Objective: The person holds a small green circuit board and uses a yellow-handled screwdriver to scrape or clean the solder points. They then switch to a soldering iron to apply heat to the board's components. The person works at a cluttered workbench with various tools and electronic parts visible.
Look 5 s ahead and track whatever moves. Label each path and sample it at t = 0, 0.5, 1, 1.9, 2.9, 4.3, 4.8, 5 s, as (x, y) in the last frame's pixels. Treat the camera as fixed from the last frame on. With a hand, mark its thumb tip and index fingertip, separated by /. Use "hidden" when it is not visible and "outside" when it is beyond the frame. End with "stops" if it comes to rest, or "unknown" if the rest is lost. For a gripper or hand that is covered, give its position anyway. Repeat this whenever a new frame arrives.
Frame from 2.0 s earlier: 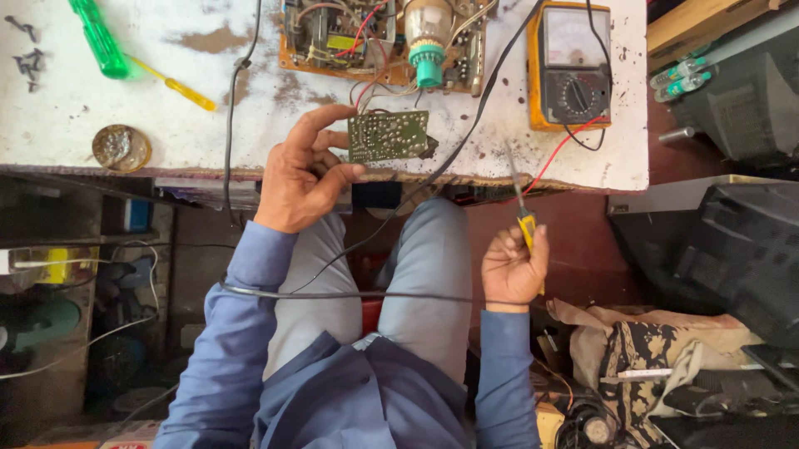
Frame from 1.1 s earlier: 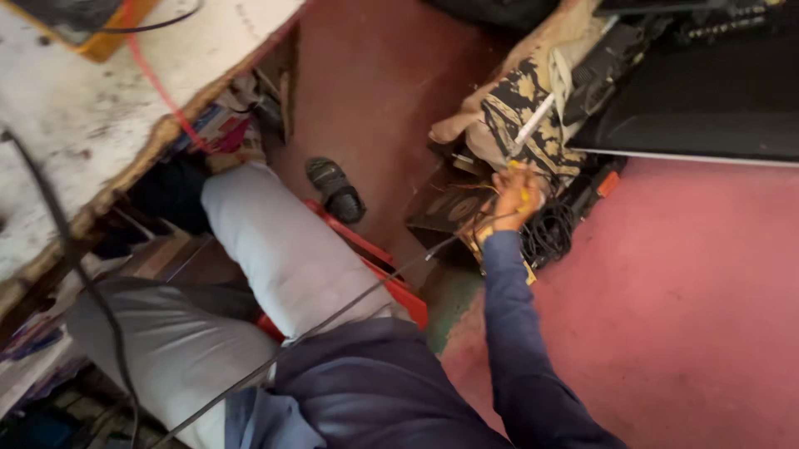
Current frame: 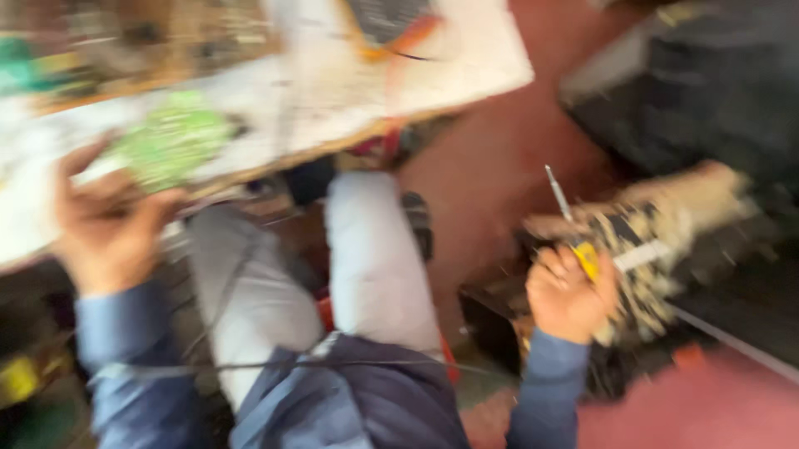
small green circuit board: (172, 140) (203, 138) (228, 150) (230, 136) (220, 138) stops
yellow-handled soldering iron: (583, 253) (150, 225) (1, 289) (477, 147) (436, 149) (321, 194) (275, 223) (265, 228)
left hand: (181, 202)/(117, 155) (206, 197)/(152, 152) (166, 182)/(196, 133) (230, 183)/(180, 131) (216, 186)/(167, 134) (231, 183)/(175, 132) stops
right hand: (608, 256)/(586, 262) (159, 227)/(148, 214) outside (499, 143)/(489, 151) (438, 136)/(439, 138) (325, 187)/(325, 179) (280, 220)/(267, 209) (270, 227)/(254, 214)

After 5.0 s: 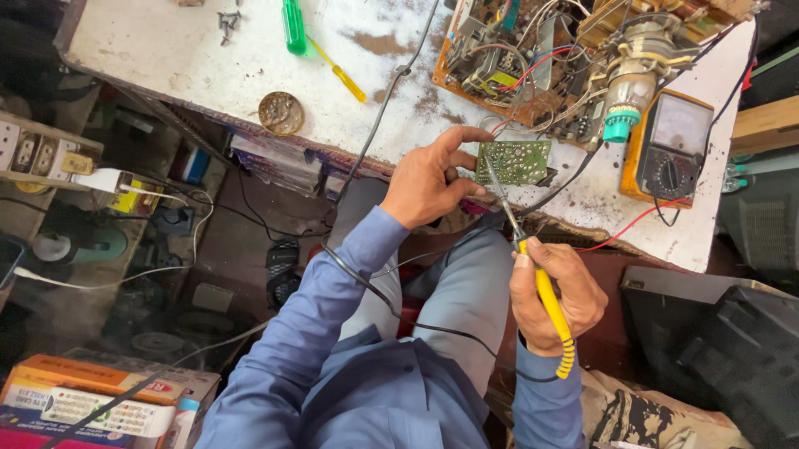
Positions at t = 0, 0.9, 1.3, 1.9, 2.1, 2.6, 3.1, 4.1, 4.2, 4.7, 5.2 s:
yellow-handled soldering iron: (527, 251) (523, 253) (520, 255) (543, 257) (538, 255) (536, 252) (533, 252) (526, 250) stops
right hand: (527, 251)/(535, 238) (524, 255)/(533, 243) (518, 256)/(527, 245) (546, 261)/(550, 250) (544, 261)/(546, 251) (545, 255)/(543, 247) (545, 256)/(543, 249) (529, 257)/(535, 247) stops

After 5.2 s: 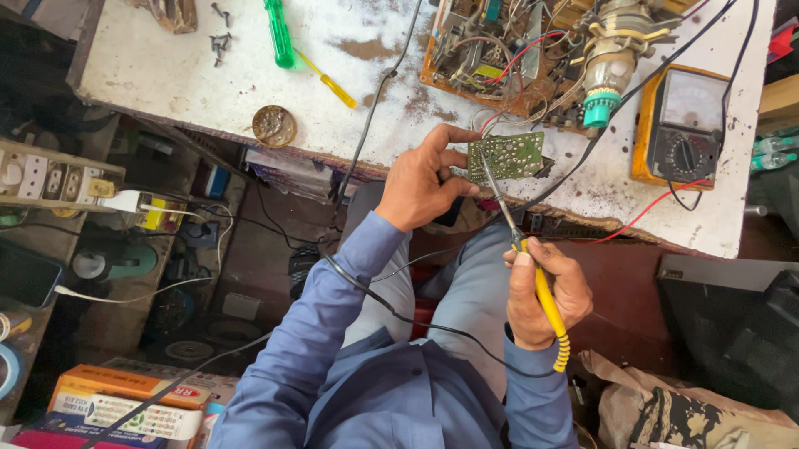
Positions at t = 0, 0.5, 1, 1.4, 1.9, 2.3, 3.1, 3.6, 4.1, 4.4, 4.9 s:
yellow-handled soldering iron: (526, 247) (525, 250) (512, 250) (509, 251) (531, 253) (529, 250) (524, 248) (524, 249) (522, 250) (530, 251) (524, 248)
right hand: (525, 254)/(531, 244) (526, 256)/(532, 245) (508, 253)/(518, 244) (506, 255)/(516, 244) (531, 258)/(538, 247) (536, 256)/(537, 247) (527, 257)/(533, 246) stops

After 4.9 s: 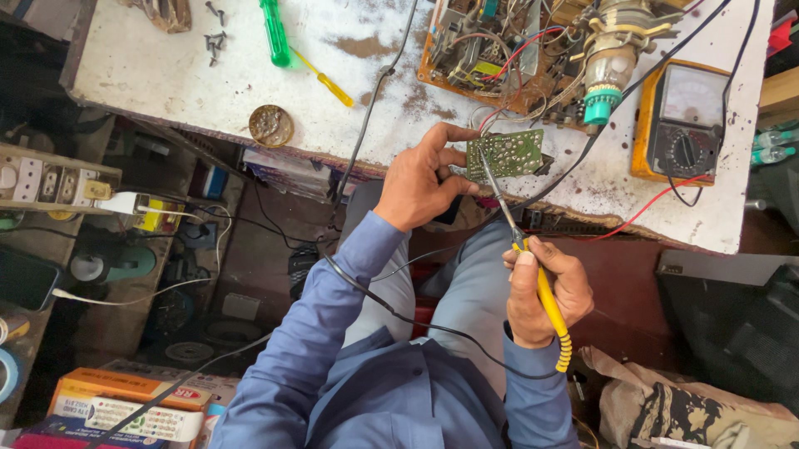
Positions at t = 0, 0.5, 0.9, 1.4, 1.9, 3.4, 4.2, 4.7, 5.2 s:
yellow-handled soldering iron: (524, 247) (522, 247) (534, 250) (562, 255) (552, 248) (557, 248) (562, 248) (534, 248) (529, 248)
right hand: (528, 255)/(534, 244) (527, 254)/(532, 245) (535, 257)/(541, 247) (571, 261)/(573, 251) (558, 253)/(562, 244) (568, 252)/(569, 242) (585, 249)/(570, 251) (544, 254)/(544, 243) (540, 252)/(539, 243)

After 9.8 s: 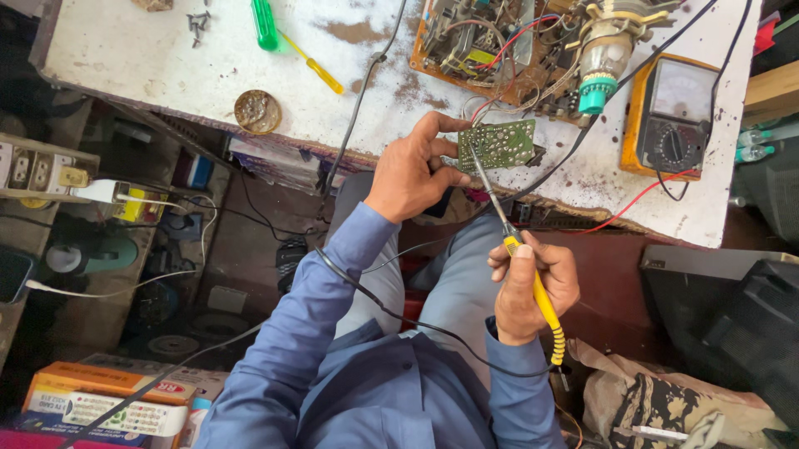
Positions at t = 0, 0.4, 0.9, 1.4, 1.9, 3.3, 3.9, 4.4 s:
yellow-handled soldering iron: (514, 244) (513, 245) (515, 243) (516, 244) (516, 243) (525, 241) (522, 240) (566, 246)
right hand: (527, 249)/(527, 241) (516, 251)/(521, 241) (516, 250)/(523, 238) (519, 250)/(524, 238) (518, 249)/(525, 236) (528, 247)/(533, 236) (529, 246)/(529, 237) (580, 248)/(578, 242)

